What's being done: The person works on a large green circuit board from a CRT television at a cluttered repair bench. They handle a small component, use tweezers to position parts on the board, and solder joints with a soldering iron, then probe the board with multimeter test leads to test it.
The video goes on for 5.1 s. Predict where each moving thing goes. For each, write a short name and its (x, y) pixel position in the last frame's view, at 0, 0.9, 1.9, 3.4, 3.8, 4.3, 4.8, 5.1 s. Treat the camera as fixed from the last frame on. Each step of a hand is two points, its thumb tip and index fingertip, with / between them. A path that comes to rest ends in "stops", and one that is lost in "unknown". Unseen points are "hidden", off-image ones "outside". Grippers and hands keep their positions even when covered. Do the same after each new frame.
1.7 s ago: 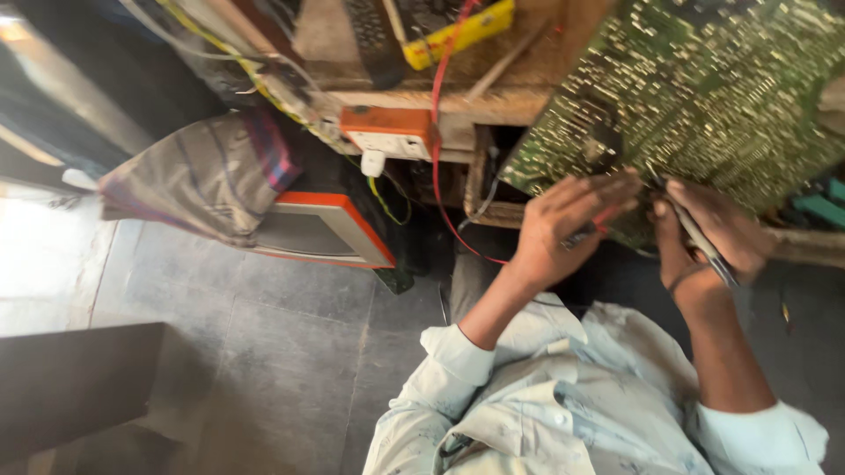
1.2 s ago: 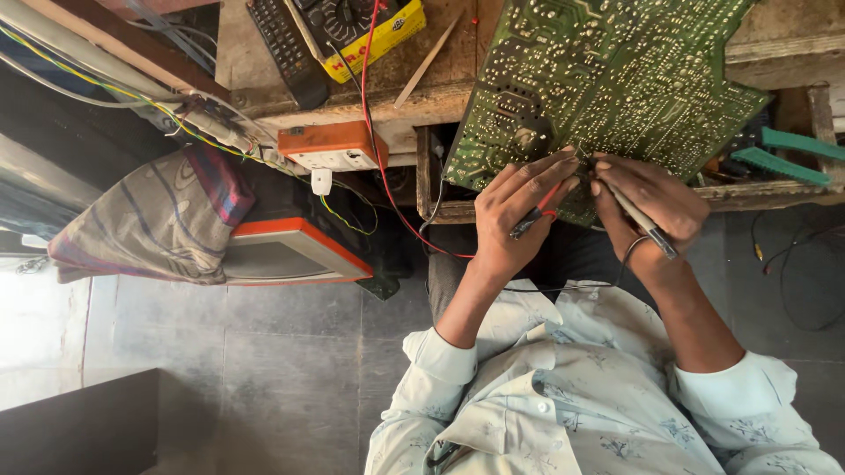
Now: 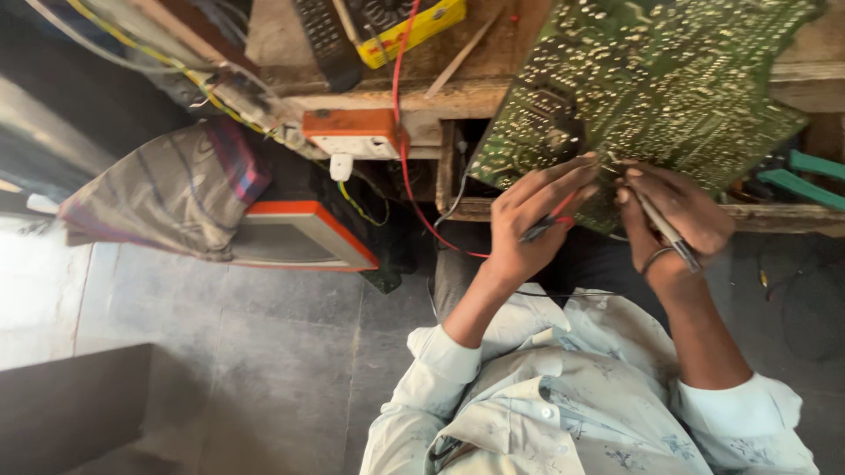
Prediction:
red multimeter test probe: (552, 216) (527, 237) stops
grey test probe with black lead: (659, 219) (656, 208) (692, 180) (662, 165) (660, 158) (672, 155) (674, 154) (685, 151)
left hand: (585, 198)/(590, 169) (562, 214)/(559, 197) stops
right hand: (627, 184)/(631, 174) (628, 179)/(635, 163) (651, 150)/(663, 137) (630, 128)/(642, 116) (631, 126)/(642, 111) (639, 123)/(651, 106) (640, 126)/(652, 109) (647, 120)/(656, 100)

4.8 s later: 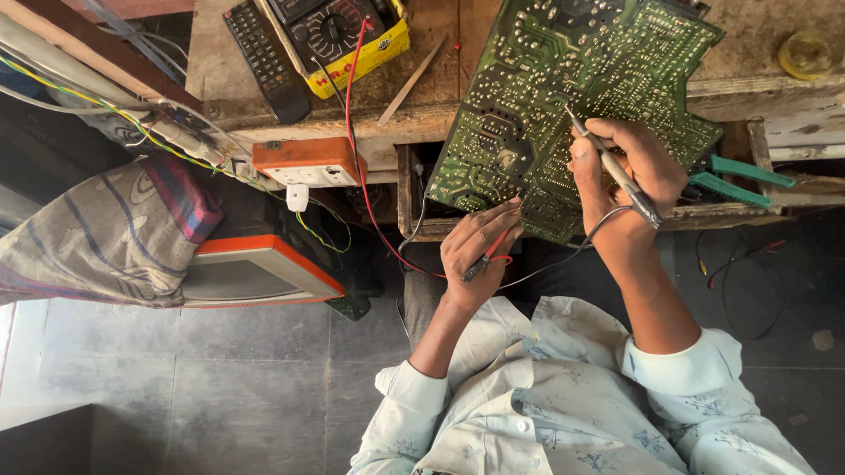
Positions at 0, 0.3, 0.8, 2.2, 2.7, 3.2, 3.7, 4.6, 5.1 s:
grey test probe with black lead: (614, 166) (624, 163) (627, 159) (630, 153) (632, 162) stops
right hand: (581, 142)/(590, 126) (587, 137)/(592, 117) (589, 133)/(590, 114) (593, 127)/(594, 116) (592, 132)/(594, 119) stops

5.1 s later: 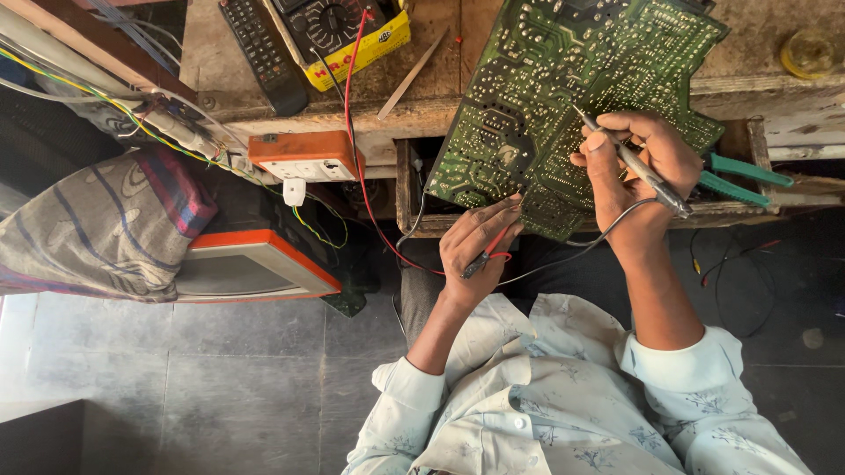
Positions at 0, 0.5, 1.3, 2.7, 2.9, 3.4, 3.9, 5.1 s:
red multimeter test probe: (488, 248) (488, 248) (567, 309) (726, 272) (732, 278) (710, 284) (661, 296) (593, 303)
grey test probe with black lead: (632, 161) (633, 158) (619, 343) (743, 285) (748, 293) (729, 295) (674, 306) (604, 310)
black power plug with cord: hidden hidden hidden hidden hidden (379, 306) (362, 344) (320, 202)
left hand: (520, 227)/(515, 209) (520, 227)/(516, 210) (559, 327)/(569, 282) (394, 272)/(397, 274) (398, 267)/(410, 269) (371, 295)/(368, 296) (372, 335)/(360, 329) (331, 218)/(311, 200)
right hand: (595, 134)/(601, 121) (597, 133)/(601, 118) (588, 316)/(585, 308) (686, 257)/(688, 237) (693, 261)/(695, 242) (681, 270)/(684, 252) (640, 294)/(641, 272) (564, 288)/(569, 277)

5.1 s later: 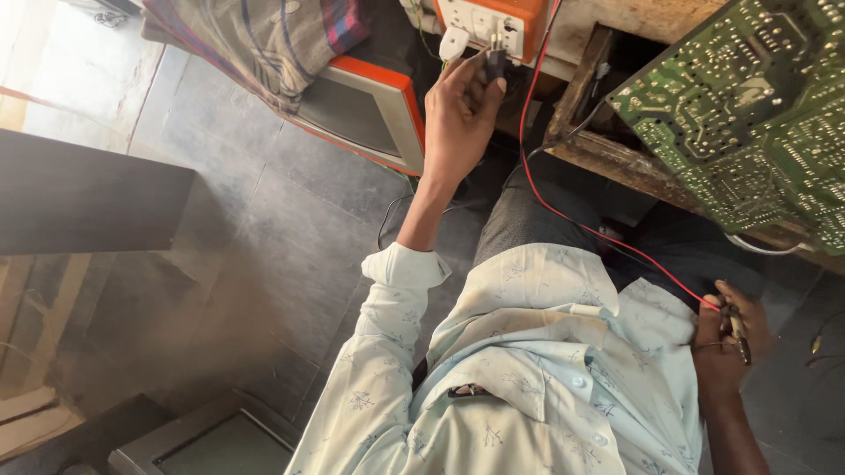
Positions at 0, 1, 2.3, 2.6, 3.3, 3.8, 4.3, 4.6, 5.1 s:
red multimeter test probe: (730, 321) (729, 322) (768, 324) (770, 324) (680, 297) (693, 273) (687, 261) (682, 254) (660, 258)
grey test probe with black lead: (739, 334) (736, 334) (781, 339) (780, 336) (707, 302) (721, 305) (713, 300) (711, 297) (702, 303)
left hand: (500, 83)/(490, 51) (497, 80)/(487, 80) (526, 54)/(511, 47) (623, 243)/(632, 228) (672, 286)/(711, 248) (686, 272)/(707, 248) (688, 279)/(698, 250) (676, 276)/(680, 256) (673, 278)/(674, 258)
right hand: (704, 288)/(717, 280) (705, 288)/(718, 279) (743, 284)/(757, 270) (743, 289)/(758, 276) (675, 284)/(699, 255) (687, 262)/(697, 246) (684, 265)/(693, 247) (683, 266)/(689, 248) (673, 266)/(681, 249)

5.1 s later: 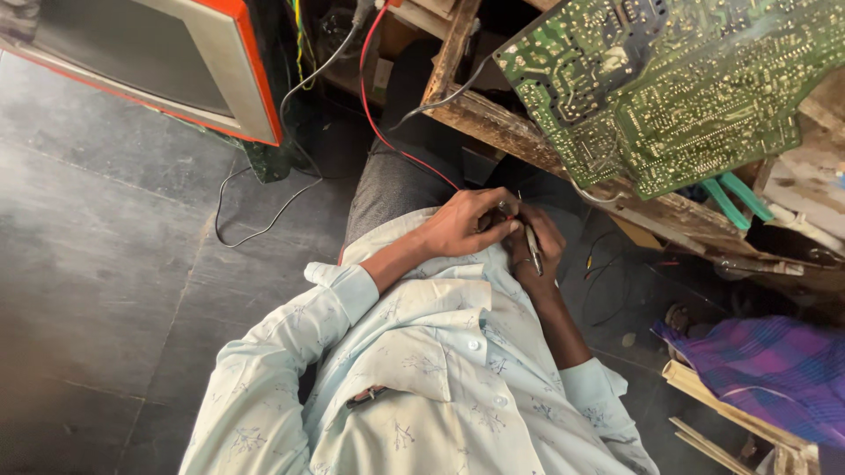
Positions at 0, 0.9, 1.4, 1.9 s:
red multimeter test probe: (502, 212) (500, 187) stops
grey test probe with black lead: (532, 245) (545, 223) stops
left hand: (513, 228)/(512, 211) (517, 204)/(520, 190) (515, 200)/(520, 185) (514, 197)/(520, 184)
right hand: (510, 218)/(515, 203) (532, 203)/(535, 190) (533, 202)/(535, 188) (533, 199)/(534, 182)

